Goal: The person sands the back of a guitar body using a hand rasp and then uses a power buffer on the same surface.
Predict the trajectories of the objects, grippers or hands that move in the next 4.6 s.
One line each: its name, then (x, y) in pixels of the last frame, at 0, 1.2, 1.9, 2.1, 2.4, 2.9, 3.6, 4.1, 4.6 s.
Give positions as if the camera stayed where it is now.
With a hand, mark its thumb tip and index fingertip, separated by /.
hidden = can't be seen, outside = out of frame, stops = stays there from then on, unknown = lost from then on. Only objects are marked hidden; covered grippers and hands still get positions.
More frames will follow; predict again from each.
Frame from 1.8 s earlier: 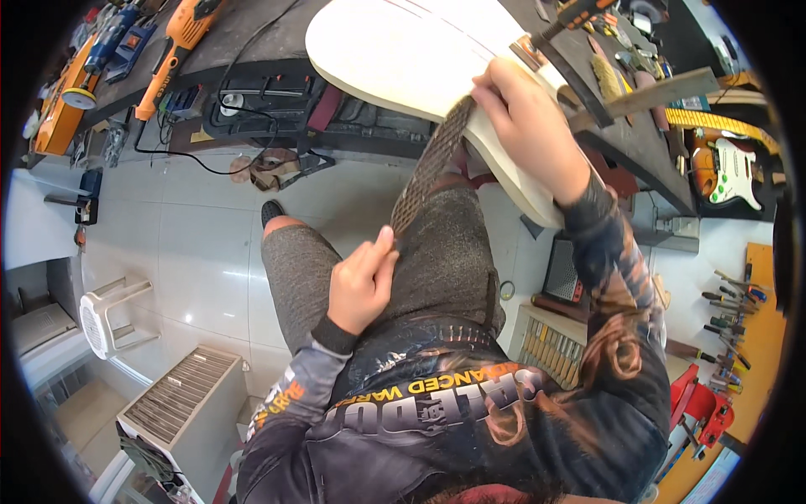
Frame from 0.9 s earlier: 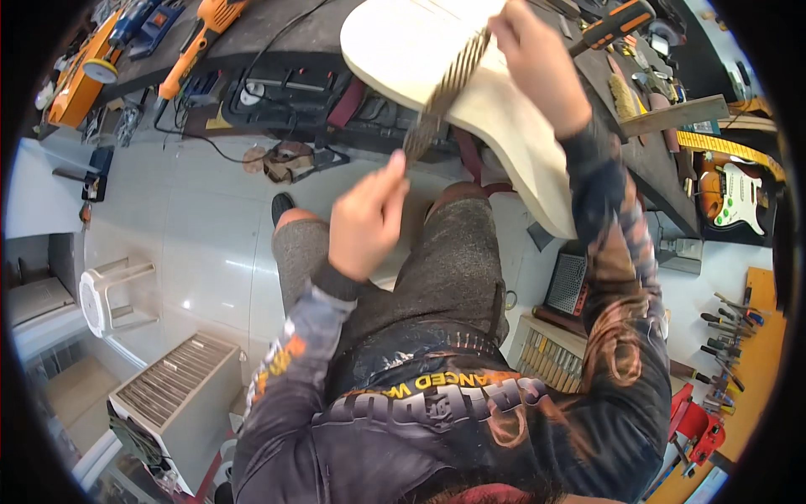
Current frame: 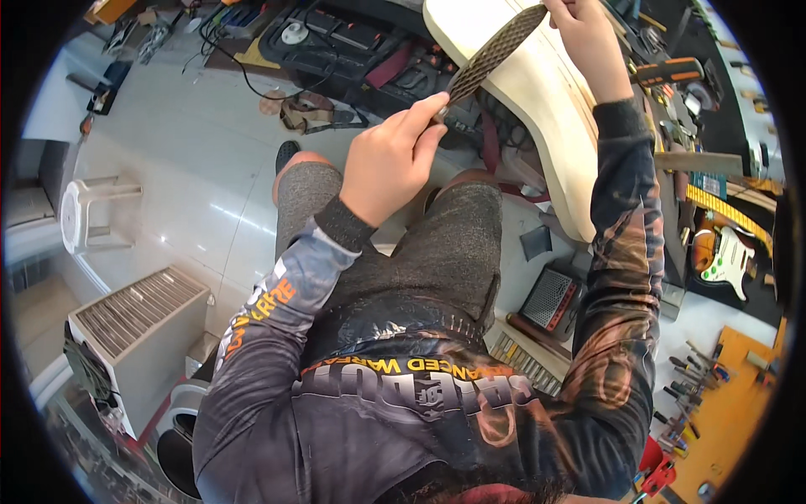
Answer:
saw rasp with red handle: (469, 78) (481, 215) (487, 177) (505, 153) (485, 191) (495, 130) (484, 172) (484, 105) (465, 89)
left hand: (439, 132)/(439, 99) (445, 235)/(457, 207) (448, 217)/(459, 185) (455, 201)/(466, 167) (442, 219)/(453, 187) (450, 181)/(460, 148) (434, 202)/(444, 171) (436, 163)/(444, 128) (427, 154)/(432, 121)
right hand: outside/(569, 7) (589, 152)/(591, 150) (583, 116)/(588, 110) (590, 103)/(595, 99) (580, 120)/(585, 117) (577, 78)/(584, 75) (571, 95)/(574, 93) (564, 46)/(568, 44) (548, 29)/(554, 30)

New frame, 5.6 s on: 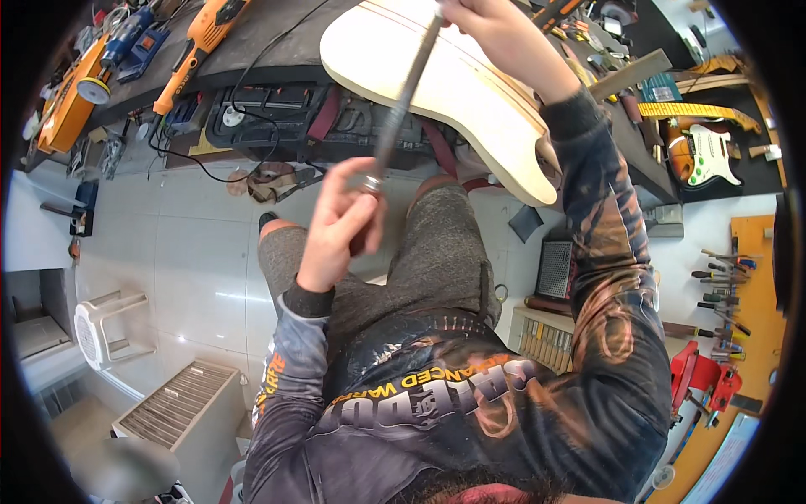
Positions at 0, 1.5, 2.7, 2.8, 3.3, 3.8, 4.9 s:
saw rasp with red handle: (394, 126) (447, 149) (449, 167) (451, 216) (451, 162) (441, 148) (430, 194)
left hand: (370, 196)/(369, 165) (421, 215)/(420, 186) (419, 230)/(419, 202) (419, 260)/(422, 232) (421, 231)/(421, 207) (416, 216)/(415, 187) (400, 246)/(402, 216)
right hand: (444, 7)/(445, 6) (506, 72)/(510, 66) (503, 86)/(509, 84) (513, 124)/(521, 124) (505, 89)/(510, 90) (492, 69)/(498, 68) (477, 92)/(486, 93)

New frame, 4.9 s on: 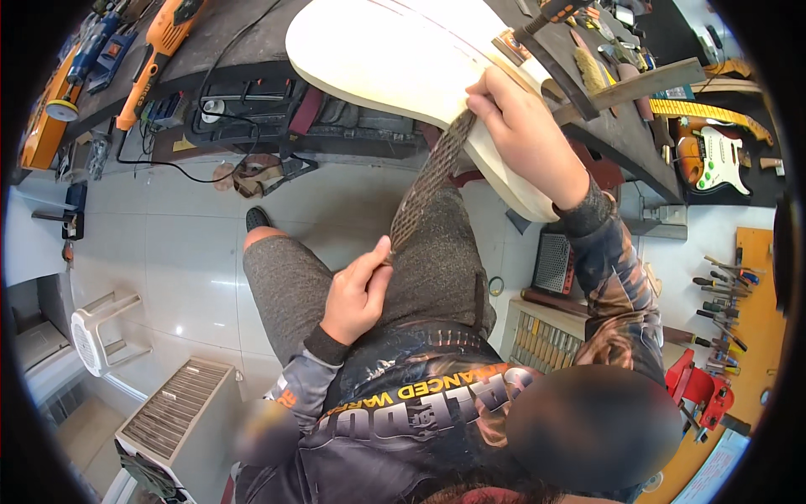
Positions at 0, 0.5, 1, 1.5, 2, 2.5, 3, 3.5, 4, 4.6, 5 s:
saw rasp with red handle: (414, 204) (404, 135) (403, 120) (403, 176) (406, 177) (389, 109) (372, 130) (262, 126) (225, 206) (280, 209) (278, 211)
yellow-handled paintbrush: (593, 73) (593, 73) (593, 73) (593, 73) (593, 73) (593, 73) (593, 73) (593, 73) (584, 65) (632, 141) (302, 60)
left hand: (383, 258)/(384, 225) (381, 216)/(381, 184) (379, 205)/(376, 170) (378, 239)/(377, 205) (376, 230)/(374, 197) (361, 194)/(357, 163) (347, 216)/(339, 184) (274, 208)/(257, 186) (254, 235)/(255, 247) (305, 228)/(304, 235) (302, 233)/(299, 239)
right hand: (469, 85)/(480, 85) (465, 33)/(470, 32) (449, 15)/(457, 13) (456, 61)/(464, 56) (454, 61)/(463, 56) (420, 1)/(430, 0) (397, 18)/(407, 17) (425, 20)/(418, 9) (579, 63)/(595, 62) (634, 127)/(638, 111) (315, 95)/(305, 66)

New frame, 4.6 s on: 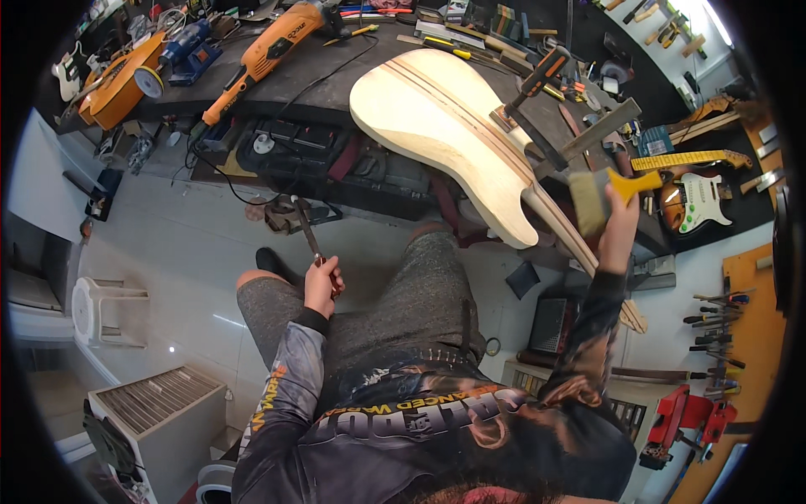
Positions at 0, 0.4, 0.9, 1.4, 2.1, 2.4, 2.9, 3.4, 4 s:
saw rasp with red handle: (311, 239) (309, 241) (315, 235) (314, 230) (309, 232) (311, 234) (306, 239) (337, 153) (380, 64)
yellow-handled paintbrush: (607, 193) (363, 114) (427, 93) (468, 117) (473, 164) (487, 149) (619, 199) (601, 140) (601, 140)
orange power buffer: (277, 47) (277, 47) (277, 47) (277, 47) (277, 47) (277, 47) (277, 47) (277, 47) (279, 29)
left hand: (332, 256)/(330, 262) (329, 259)/(325, 265) (326, 255)/(323, 263) (330, 244)/(328, 250) (326, 250)/(325, 255) (329, 249)/(328, 252) (312, 282)/(307, 274) (332, 58)/(328, 54) (284, 47)/(261, 26)
right hand: (608, 180)/(613, 168) (371, 140)/(368, 118) (386, 114)/(391, 104) (462, 129)/(466, 114) (467, 149)/(472, 129) (496, 134)/(505, 119) (649, 192)/(638, 193) (630, 218)/(635, 209) (521, 237)/(516, 228)

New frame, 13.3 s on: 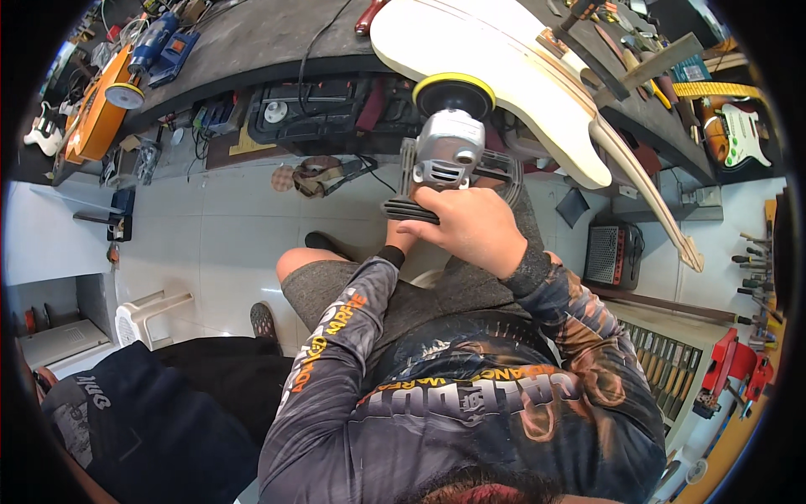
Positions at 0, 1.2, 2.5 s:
orange power buffer: (443, 161) (367, 148) (469, 174)
right hand: (401, 231)/(428, 208) (334, 226)/(365, 205) (425, 239)/(451, 218)

